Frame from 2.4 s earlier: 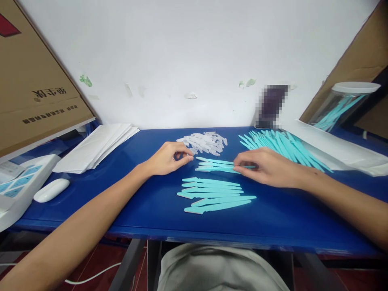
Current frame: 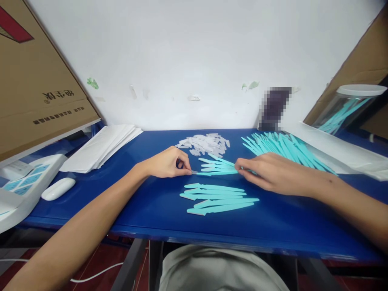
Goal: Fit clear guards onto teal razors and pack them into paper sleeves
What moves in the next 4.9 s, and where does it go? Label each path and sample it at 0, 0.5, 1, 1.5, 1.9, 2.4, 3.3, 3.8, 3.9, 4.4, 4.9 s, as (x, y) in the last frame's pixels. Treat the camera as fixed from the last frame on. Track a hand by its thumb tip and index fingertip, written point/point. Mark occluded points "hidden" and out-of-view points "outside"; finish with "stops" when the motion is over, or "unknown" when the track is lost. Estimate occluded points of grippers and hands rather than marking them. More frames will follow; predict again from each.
teal razor: (222, 173) (223, 172) (225, 171) (228, 177) (229, 180) (224, 179) (224, 173) hidden hidden hidden hidden
teal razor: (214, 188) (214, 188) (214, 188) (214, 188) (214, 188) (214, 188) (218, 181) (224, 176) (226, 175) (226, 174) (226, 179)
clear razor guard: (195, 172) (194, 172) (203, 172) (203, 171) (206, 174) (204, 173) (205, 176) hidden hidden hidden hidden
clear razor guard: hidden hidden hidden hidden hidden hidden (193, 157) (190, 158) (190, 163) (194, 176) (206, 181)
left hand: (192, 175)/(191, 177) (193, 174)/(190, 176) (204, 176)/(201, 176) (208, 176)/(204, 172) (208, 176)/(206, 165) (190, 155)/(195, 150) (189, 159)/(192, 158) (185, 160)/(186, 162) (187, 164)/(188, 165) (192, 177)/(189, 178) (203, 182)/(200, 184)
right hand: (241, 173)/(246, 178) (242, 172)/(248, 176) (237, 165)/(237, 169) (235, 165)/(232, 166) (235, 162)/(234, 165) (232, 188)/(229, 188) (233, 178)/(233, 183) (237, 174)/(245, 182) (240, 177)/(247, 183) (242, 176)/(240, 180) (236, 181)/(233, 186)

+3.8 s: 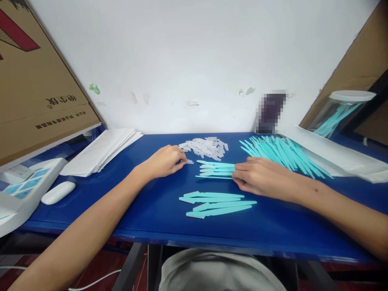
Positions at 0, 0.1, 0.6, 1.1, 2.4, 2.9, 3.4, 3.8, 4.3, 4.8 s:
teal razor: (213, 195) (213, 195) (213, 195) (213, 195) (213, 195) (213, 195) (224, 183) stops
clear razor guard: (189, 162) (189, 166) (193, 179) (205, 185) (202, 187) (202, 187) (197, 180) (195, 181) (201, 183) (205, 183)
left hand: (185, 163)/(185, 165) (186, 167)/(187, 169) (191, 181)/(189, 182) (202, 185)/(200, 188) (199, 173)/(196, 170) (196, 173)/(196, 172) (195, 183)/(195, 184) (192, 183)/(190, 186) (197, 184)/(194, 188) (185, 156)/(188, 150)
right hand: (236, 178)/(243, 185) (239, 180)/(245, 186) (240, 179)/(238, 183) (234, 184)/(231, 189) (237, 181)/(243, 186) (231, 193)/(228, 197) (241, 183)/(249, 190) (242, 181)/(247, 186) (238, 182)/(241, 188) (237, 185)/(233, 185)

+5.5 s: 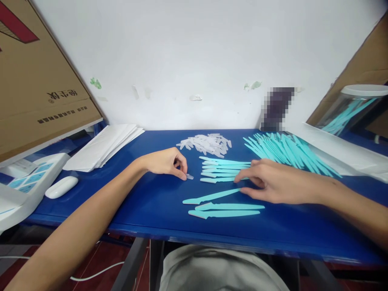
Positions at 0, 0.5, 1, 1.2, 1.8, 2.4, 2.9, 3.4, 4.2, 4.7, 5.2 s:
teal razor: (213, 196) (222, 190) (224, 179) (223, 180) (221, 180) (220, 185) stops
teal razor: (230, 207) (230, 207) (230, 207) (230, 207) (230, 207) (231, 206) (234, 193) (233, 185) (235, 191) (234, 190) (229, 188)
clear razor guard: (190, 176) (190, 180) (193, 181) (192, 181) (200, 182) (200, 185) stops
clear razor guard: hidden hidden hidden hidden hidden hidden (189, 156) (192, 166) (198, 190) (199, 191) (204, 189)
left hand: (187, 180)/(184, 177) (187, 183)/(187, 182) (189, 184)/(186, 183) (189, 184)/(185, 182) (201, 170)/(196, 172) (186, 151)/(185, 151) (188, 156)/(186, 156) (180, 161)/(189, 158) (197, 195)/(190, 191) (197, 196)/(190, 193) (208, 180)/(198, 183)
right hand: (241, 192)/(238, 191) (246, 186)/(250, 189) (248, 184)/(252, 186) (247, 183)/(252, 186) (247, 184)/(252, 188) (242, 207)/(249, 207) (251, 193)/(253, 199) (246, 186)/(250, 191) (252, 193)/(253, 200) (253, 192)/(254, 199) (242, 189)/(244, 196)

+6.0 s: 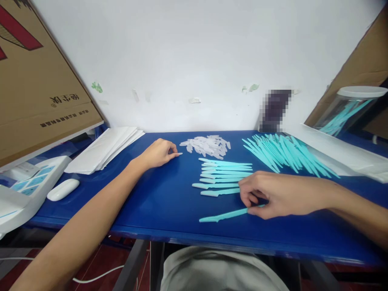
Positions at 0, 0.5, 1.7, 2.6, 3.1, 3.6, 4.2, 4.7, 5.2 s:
teal razor: (232, 213) (225, 182) (232, 195) (232, 196) (228, 194) hidden hidden hidden hidden
clear razor guard: (179, 154) (179, 156) (202, 201) (211, 201) (209, 200) hidden hidden hidden hidden
bundle of capped teal razors: hidden hidden hidden (227, 179) (225, 179) (217, 180) (213, 163) (251, 147) (245, 153)
left hand: (179, 154)/(177, 156) (177, 157)/(179, 159) (200, 208)/(193, 204) unknown
right hand: (250, 213)/(256, 212) (243, 189)/(252, 193) (257, 194)/(263, 198) (246, 197)/(241, 184) (240, 193)/(232, 169) (233, 192)/(232, 179) (217, 174)/(212, 170) (217, 161)/(233, 170) (218, 159)/(234, 165)

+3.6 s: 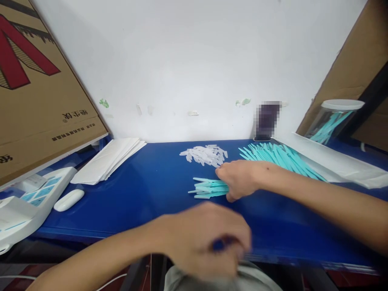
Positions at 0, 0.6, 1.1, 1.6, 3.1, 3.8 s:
bundle of capped teal razors: (215, 188) (210, 172) (242, 158) (237, 163) (230, 161) (234, 163)
white paper sleeve: (103, 161) (103, 161) (103, 161) (103, 161) (115, 157) (119, 125)
left hand: (256, 281)/(236, 273) (209, 180)/(214, 166) (267, 125)/(270, 146) (267, 126)/(272, 146) (131, 146)/(115, 141) (123, 118)/(111, 106)
right hand: (230, 200)/(230, 188) (215, 183)/(210, 179) (213, 171)/(228, 179) (214, 169)/(229, 174) (212, 172)/(226, 177) (215, 174)/(233, 179)

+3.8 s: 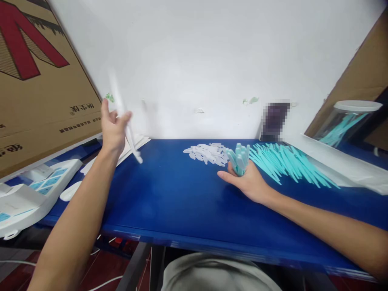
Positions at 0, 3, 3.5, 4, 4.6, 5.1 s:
white paper sleeve: (124, 120) hidden (337, 155) stops
handful of teal razors: hidden (264, 162) (264, 162) (264, 162) (266, 165) (267, 187)

